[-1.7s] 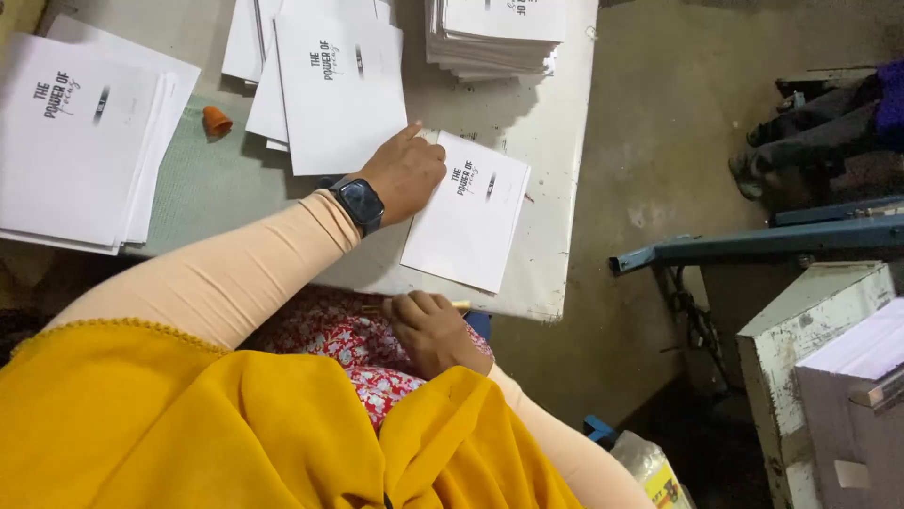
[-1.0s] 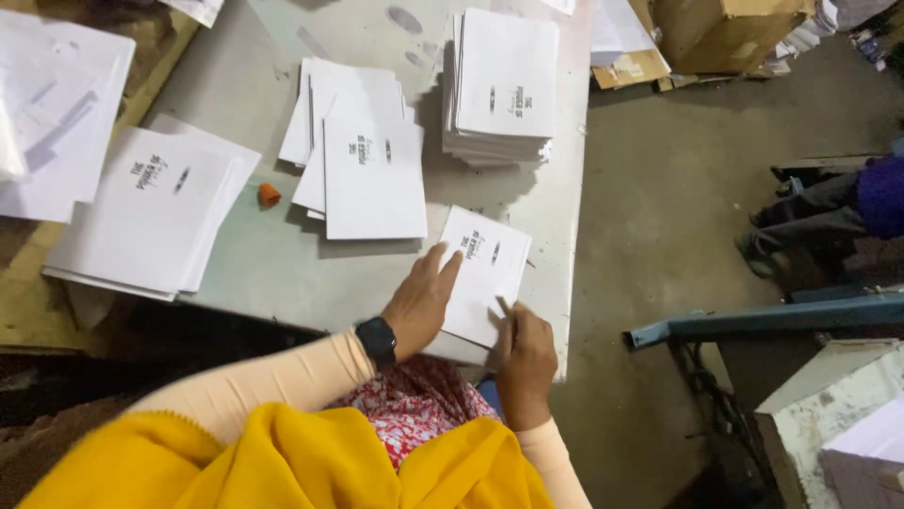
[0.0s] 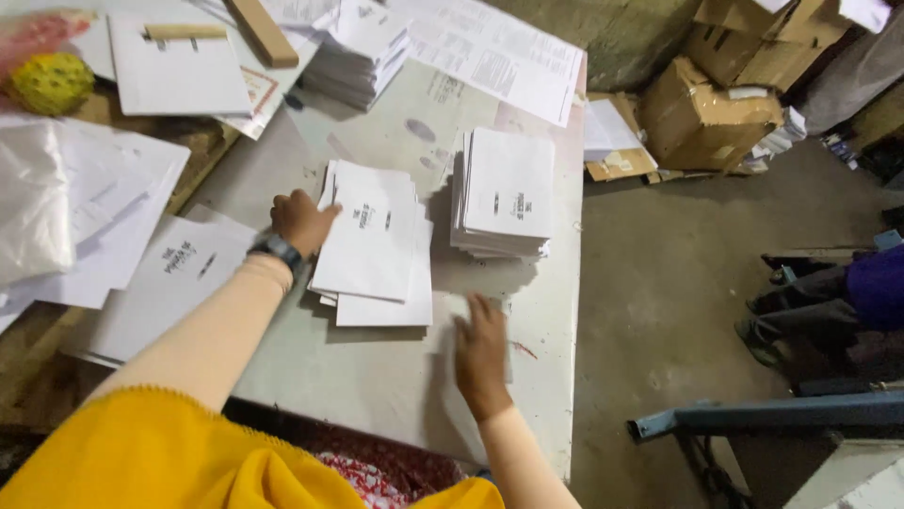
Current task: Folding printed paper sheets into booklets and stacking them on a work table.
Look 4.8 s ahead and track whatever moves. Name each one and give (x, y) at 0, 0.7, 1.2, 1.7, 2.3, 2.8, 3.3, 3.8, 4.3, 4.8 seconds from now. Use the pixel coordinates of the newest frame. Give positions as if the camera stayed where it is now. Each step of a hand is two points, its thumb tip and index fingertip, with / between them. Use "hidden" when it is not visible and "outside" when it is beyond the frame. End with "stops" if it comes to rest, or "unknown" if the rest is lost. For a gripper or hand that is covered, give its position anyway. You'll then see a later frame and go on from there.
stack of folded booklets: (379, 262) (393, 251) (403, 320) (400, 314) (410, 336) (403, 328) (405, 330) (410, 330) (373, 215) (373, 201)
left hand: (338, 209)/(303, 203) (374, 270)/(356, 248) (398, 327)/(357, 262) (396, 345)/(345, 230) (382, 339)/(361, 306) (393, 341)/(363, 293) (382, 333)/(364, 283) (367, 334)/(368, 302) (351, 234)/(334, 229) (357, 213)/(325, 207)
right hand: (459, 317)/(468, 297) (410, 290)/(449, 242) (416, 339)/(478, 279) (387, 357)/(484, 273) (396, 351)/(422, 327) (388, 353)/(421, 305) (378, 356)/(415, 322) (396, 348)/(417, 328) (467, 275)/(488, 262) (514, 222)/(550, 217)

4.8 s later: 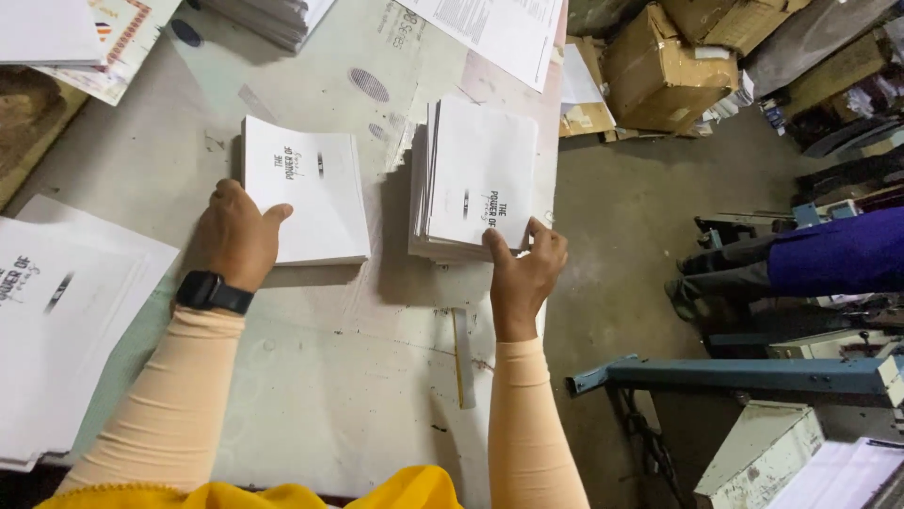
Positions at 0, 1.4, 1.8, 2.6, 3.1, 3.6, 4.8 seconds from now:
stack of folded booklets: (305, 192) (300, 212) stops
white folded booklet: hidden (368, 338) (393, 427) (391, 375) (391, 375) (384, 380) (374, 387)
flat yellow creasing strip: (463, 358) (463, 358) (463, 358) hidden hidden (463, 347) (378, 304)
left hand: (282, 210)/(236, 201) (326, 285)/(332, 227) (340, 410)/(374, 411) (344, 386)/(353, 389) (342, 396)/(344, 374) (324, 465)/(342, 444) (313, 470)/(342, 439)
right hand: (486, 233)/(528, 225) (382, 430)/(378, 434) (467, 390)/(476, 377) (414, 426)/(438, 383) (419, 419)/(442, 380) (470, 363)/(477, 366) (392, 319)/(393, 321)

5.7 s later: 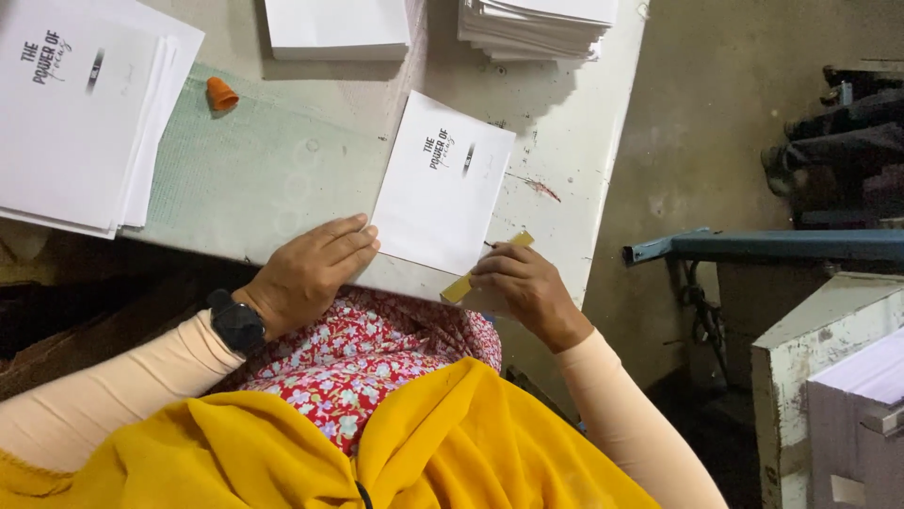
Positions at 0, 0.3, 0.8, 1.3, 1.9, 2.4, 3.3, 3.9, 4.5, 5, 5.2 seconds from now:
white folded booklet: (442, 184) (442, 183) (457, 198) outside (336, 1) stops
flat yellow creasing strip: (484, 269) (476, 291) (538, 220) (534, 162) (536, 189) stops
bundle of printed sheets: hidden hidden hidden hidden hidden hidden outside outside (485, 23) (463, 206) (428, 180)
left hand: (362, 259)/(375, 246) (369, 257)/(378, 249) (409, 259)/(400, 177) (272, 81)/(231, 41) (296, 56)/outside (300, 69)/outside (297, 90)/(259, 17) (305, 95)/(272, 24) (390, 118)/(420, 72) (415, 198)/(420, 156) (405, 170)/(390, 172)
right hand: (491, 267)/(471, 282) (495, 287)/(478, 286) (541, 235)/(552, 220) (536, 177)/(542, 159) outside (568, 12)/(611, 8) (571, 20)/outside (570, 26)/outside (583, 98)/(580, 101) (569, 200)/(630, 159) (477, 233)/(491, 202)

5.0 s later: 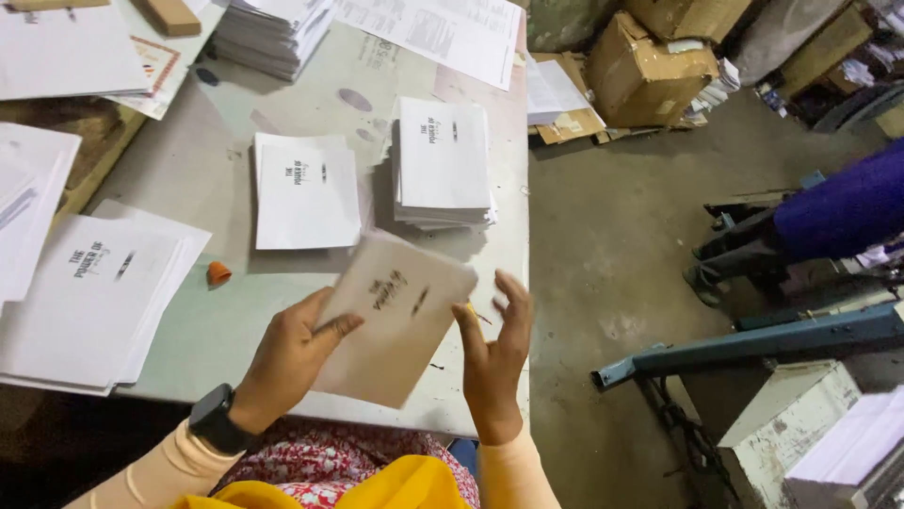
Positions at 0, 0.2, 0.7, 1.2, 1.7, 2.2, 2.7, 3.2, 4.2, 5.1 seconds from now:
bundle of printed sheets: (393, 320) (376, 311) (383, 331) (390, 328) (391, 330) (388, 336) (379, 338) (384, 343) (379, 339) (388, 341)
white printed sheet: hidden hidden hidden hidden hidden hidden (318, 339) (328, 340) (295, 327) (198, 294)
white folded booklet: hidden hidden hidden hidden hidden hidden (410, 336) (433, 342) stops
left hand: (359, 318)/(364, 292) (356, 305)/(346, 309) (346, 337)/(359, 330) (343, 347)/(348, 322) (337, 350)/(340, 323) (329, 356)/(327, 333) (304, 358)/(299, 332) (296, 357)/(295, 329) (273, 354)/(276, 327) (108, 310)/(189, 273)
right hand: (462, 306)/(496, 276) (415, 347)/(426, 324) (427, 355)/(428, 348) (426, 358)/(434, 353) (430, 357)/(441, 359) (432, 359)/(442, 360) (444, 360)/(456, 364) (467, 368)/(479, 372) stops

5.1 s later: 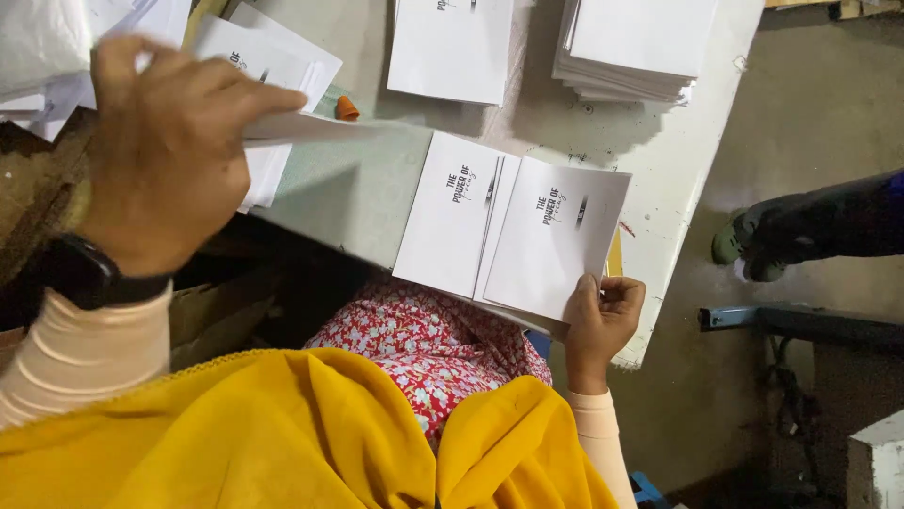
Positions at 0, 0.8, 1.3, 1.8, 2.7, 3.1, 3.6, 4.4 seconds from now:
bundle of printed sheets: (501, 229) (488, 233) (489, 226) (493, 221) (440, 201) (442, 204) (459, 208) (459, 208)
white printed sheet: (311, 130) (414, 202) (415, 193) (416, 188) (361, 170) stops
white folded booklet: (557, 240) (553, 247) (554, 242) (555, 240) (499, 218) (529, 229) (557, 232) (555, 232)
left hand: (218, 128)/(300, 99) (298, 191)/(303, 165) (381, 240)/(345, 170) (381, 242)/(347, 175) (431, 276)/(438, 242) (455, 284)/(465, 246) (517, 306)/(518, 275) (510, 309)/(517, 283)
right hand: (591, 279)/(601, 289) (589, 285)/(601, 296) (584, 281)/(600, 291) (583, 279)/(599, 289) (528, 260)/(539, 270) (564, 274)/(575, 282) (611, 271)/(604, 267) (602, 273)/(608, 261)

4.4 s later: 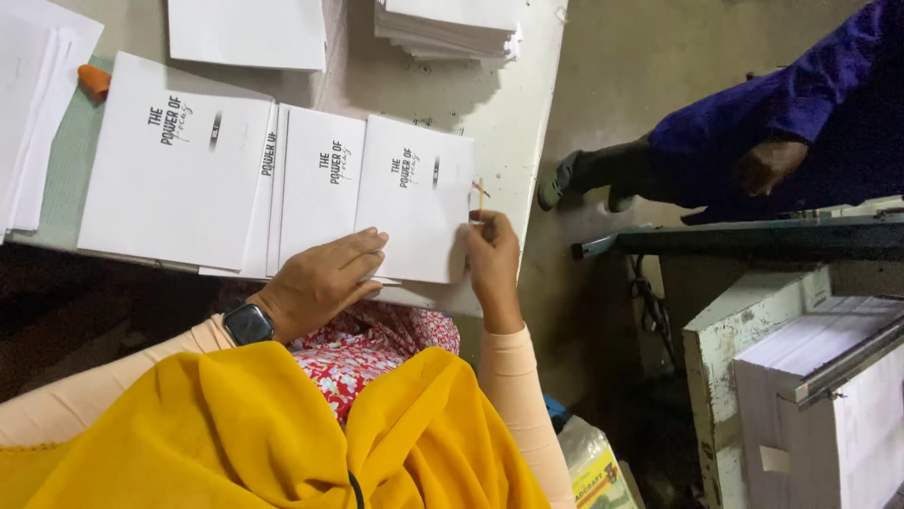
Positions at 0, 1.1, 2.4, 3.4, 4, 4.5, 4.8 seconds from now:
flat yellow creasing strip: (480, 202) (536, 225) (517, 227) (519, 232) (496, 220) (457, 213) (431, 217)
white folded booklet: (414, 199) (473, 208) (473, 205) (474, 204) (467, 203) (467, 199) (468, 194)
left hand: (380, 284)/(383, 257) (432, 285)/(432, 254) (424, 272)/(448, 249) (434, 290)/(456, 261) (438, 301)/(451, 266) stops
right hand: (466, 233)/(470, 220) (512, 245)/(518, 234) (487, 255)/(513, 243) (488, 256)/(509, 248) (499, 235)/(521, 223) (469, 224)/(463, 219) (448, 223)/(438, 223)

